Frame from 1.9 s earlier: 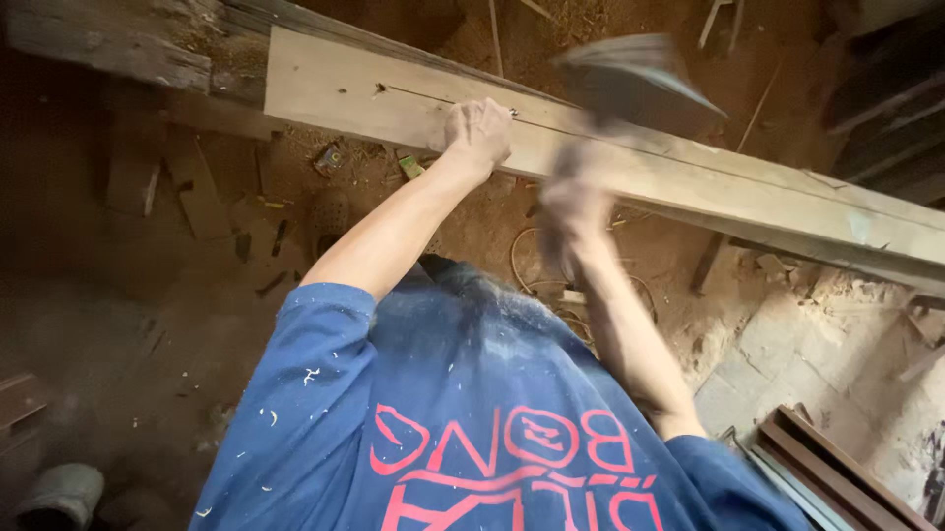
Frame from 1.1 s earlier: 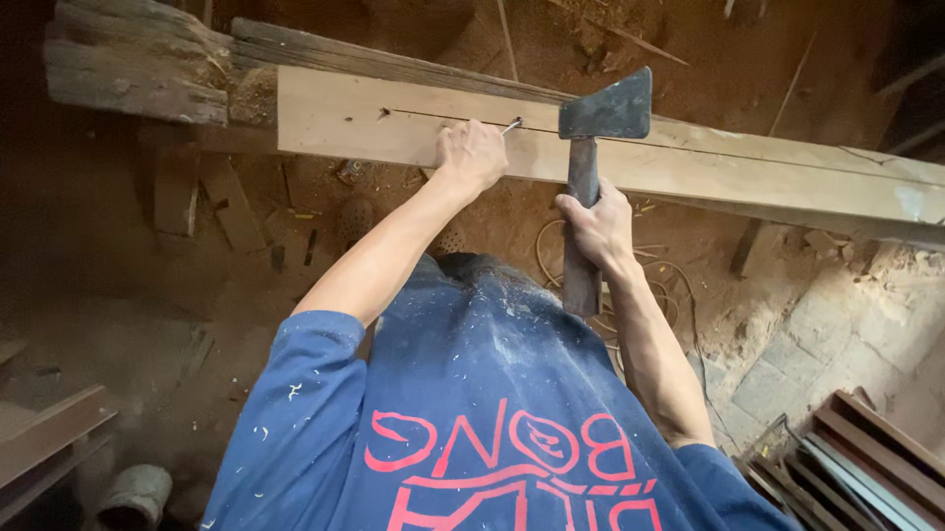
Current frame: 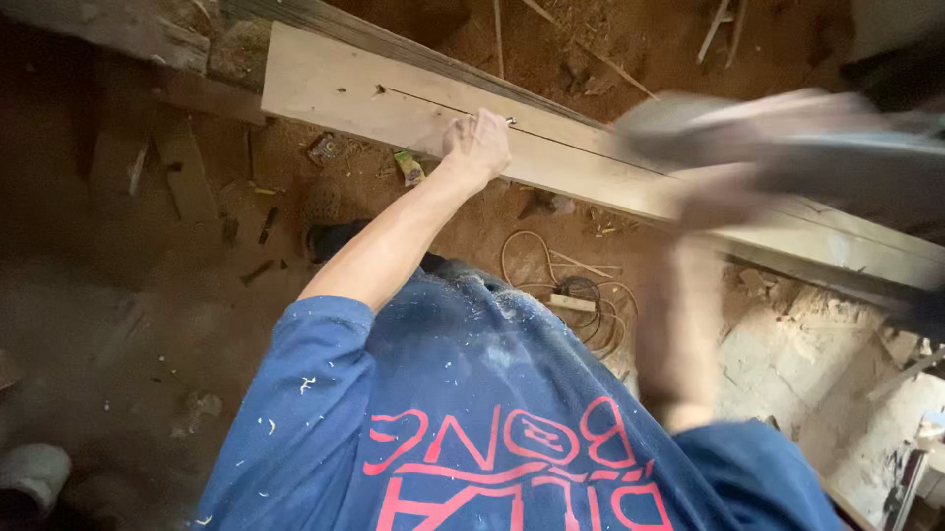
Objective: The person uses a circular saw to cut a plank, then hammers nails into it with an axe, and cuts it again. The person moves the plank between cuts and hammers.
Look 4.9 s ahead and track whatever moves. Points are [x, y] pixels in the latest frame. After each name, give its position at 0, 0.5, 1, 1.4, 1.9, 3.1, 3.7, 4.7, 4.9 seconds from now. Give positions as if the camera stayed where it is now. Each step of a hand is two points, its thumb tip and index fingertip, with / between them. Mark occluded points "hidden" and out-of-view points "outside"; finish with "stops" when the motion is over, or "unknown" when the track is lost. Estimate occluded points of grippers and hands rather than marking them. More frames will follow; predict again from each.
axe with wooden handle: [768, 145] [539, 167] [829, 136] [547, 163] [809, 165] [544, 179] [547, 189] [556, 180] [559, 177]
long bent metal nail: [508, 122] [508, 123] [508, 124] [506, 128] [504, 132] [500, 133] [493, 111] [507, 135] [521, 162]
left hand: [488, 133]/[485, 141] [493, 140]/[492, 135] [492, 141]/[489, 140] [501, 129]/[495, 117] [492, 143]/[488, 137] [497, 141]/[488, 158] [485, 130]/[478, 134] [486, 142]/[486, 140] [494, 158]/[493, 154]
right hand: [574, 171]/[596, 154] [529, 200]/[550, 182] [609, 177]/[631, 156] [544, 197]/[562, 182] [648, 184]/[674, 164] [532, 211]/[553, 198] [529, 212]/[554, 201] [533, 205]/[537, 201] [540, 203]/[540, 201]

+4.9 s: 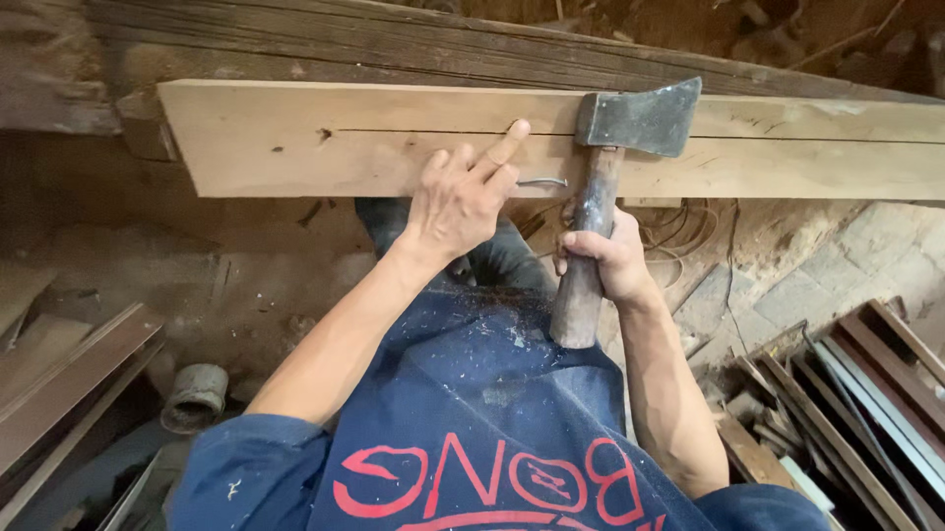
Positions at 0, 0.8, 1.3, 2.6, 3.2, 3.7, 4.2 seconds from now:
axe with wooden handle: [600, 189] [602, 186] [601, 197] [579, 196] [606, 196] [586, 216] [581, 204]
long bent metal nail: [539, 183] [496, 138] [503, 149] [515, 148] stops
left hand: [500, 181]/[497, 178] [476, 158]/[468, 157] [491, 179]/[482, 176] [509, 175]/[506, 176] stops
right hand: [570, 236]/[572, 224] [570, 235]/[574, 219] [563, 250]/[580, 231] [556, 249]/[575, 224] [577, 250]/[609, 217] [562, 255]/[594, 218] [568, 248]/[589, 216]

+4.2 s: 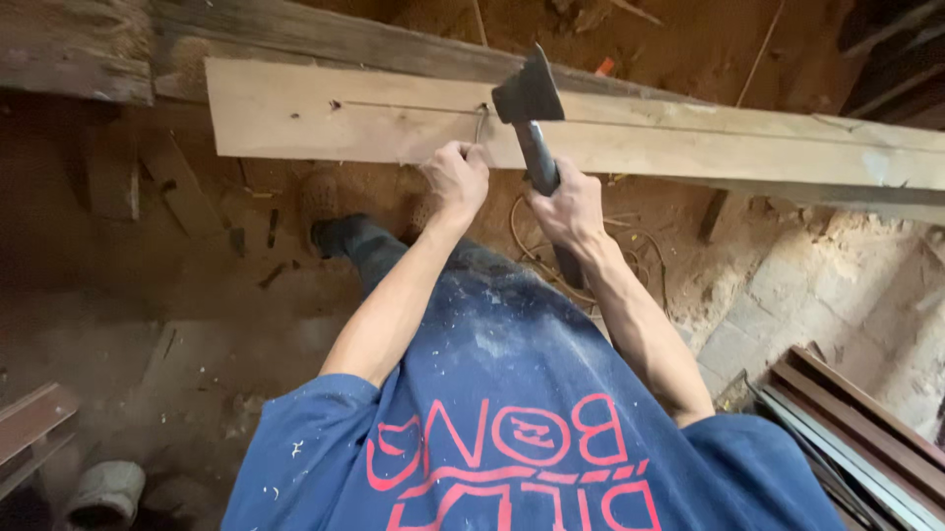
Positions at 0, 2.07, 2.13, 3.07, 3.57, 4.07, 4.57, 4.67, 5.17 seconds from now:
axe with wooden handle: [536, 150] [550, 149] [543, 146] [514, 208] [451, 298] [396, 293] [439, 219] [448, 206] [474, 182]
long bent metal nail: [480, 125] [484, 117] [475, 120] [520, 192] hidden hidden hidden hidden hidden
left hand: [476, 143]/[474, 151] [480, 142]/[478, 152] [481, 144]/[478, 154] [513, 208]/[507, 215] [467, 277]/[444, 278] [422, 253]/[407, 250] [438, 227]/[432, 229] [429, 225]/[422, 228] [443, 239]/[434, 246]
right hand: [530, 186]/[543, 164] [667, 159]/[691, 149] [617, 191]/[632, 175] [536, 243]/[530, 222] [479, 301]/[474, 300] [431, 290]/[425, 289] [462, 217]/[454, 227] [471, 203]/[463, 213] [472, 227]/[479, 239]

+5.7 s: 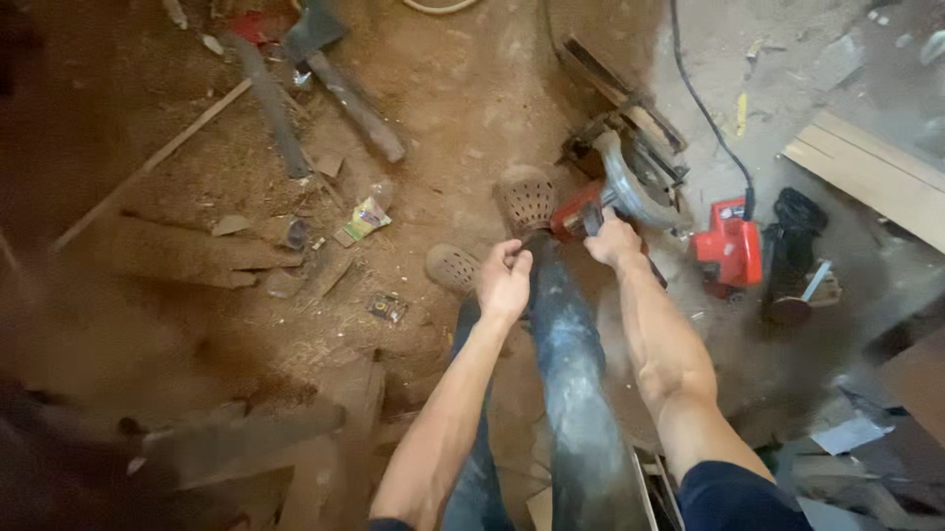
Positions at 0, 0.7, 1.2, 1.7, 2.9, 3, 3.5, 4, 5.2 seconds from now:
red and grey circular saw: [620, 192] [658, 493] hidden outside outside outside outside outside outside
left hand: [526, 253]/[515, 241] outside outside outside outside outside outside outside outside
right hand: [588, 240]/[606, 209] outside unknown

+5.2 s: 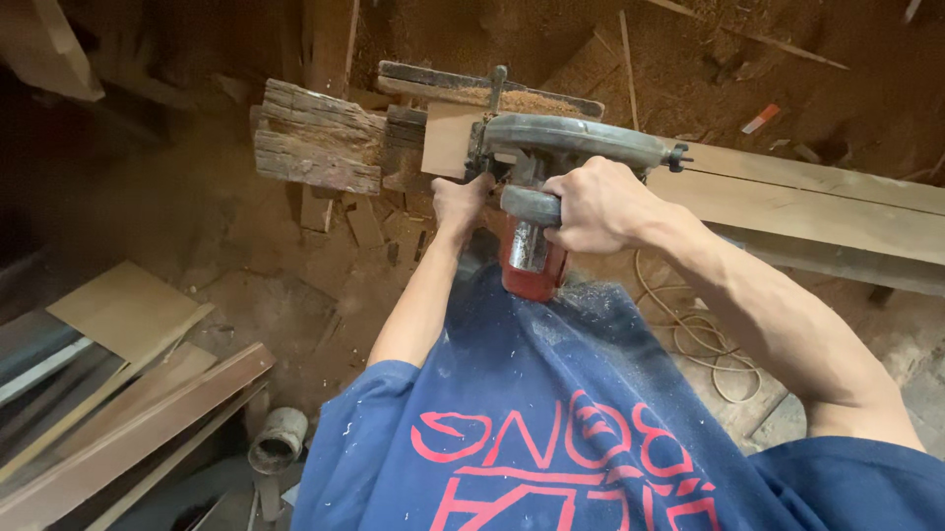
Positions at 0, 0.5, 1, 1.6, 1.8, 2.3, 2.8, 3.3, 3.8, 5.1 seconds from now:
red and grey circular saw: [549, 170] [515, 164] [480, 161] [443, 152] [426, 143] [374, 125] [461, 242] [638, 430] [580, 413] [589, 338]
left hand: [488, 178]/[458, 181] [456, 172]/[429, 168] [428, 170]/[426, 181] [392, 159]/[386, 169] [383, 155]/[382, 164] [350, 145]/[359, 146] [411, 187]/[372, 158] [614, 354]/[607, 348] [592, 371]/[586, 362] [625, 373]/[619, 368]
right hand: [558, 235]/[549, 208] [520, 225]/[514, 204] [487, 218]/[481, 205] [440, 211]/[444, 201] [421, 205]/[422, 196] [366, 196]/[362, 186] [503, 379]/[504, 342] [617, 460]/[625, 452] [578, 420]/[583, 416] [591, 345]/[604, 348]

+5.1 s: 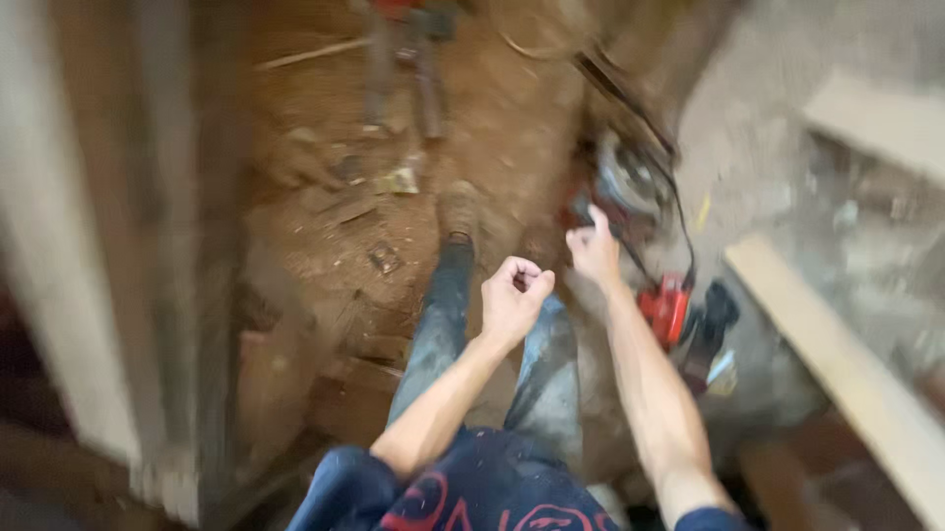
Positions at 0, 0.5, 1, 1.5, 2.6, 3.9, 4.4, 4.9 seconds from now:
pale wooden plank with saw cut: [66, 251] [66, 251] [14, 202] [161, 315] outside outside hidden hidden
left hand: [548, 272]/[537, 276] [145, 392]/outside [196, 432]/[69, 401] outside/[330, 511] outside unknown
right hand: [569, 234]/[592, 207] [324, 313]/[336, 268] [122, 374]/[189, 313] [377, 413]/[431, 386] outside outside outside outside

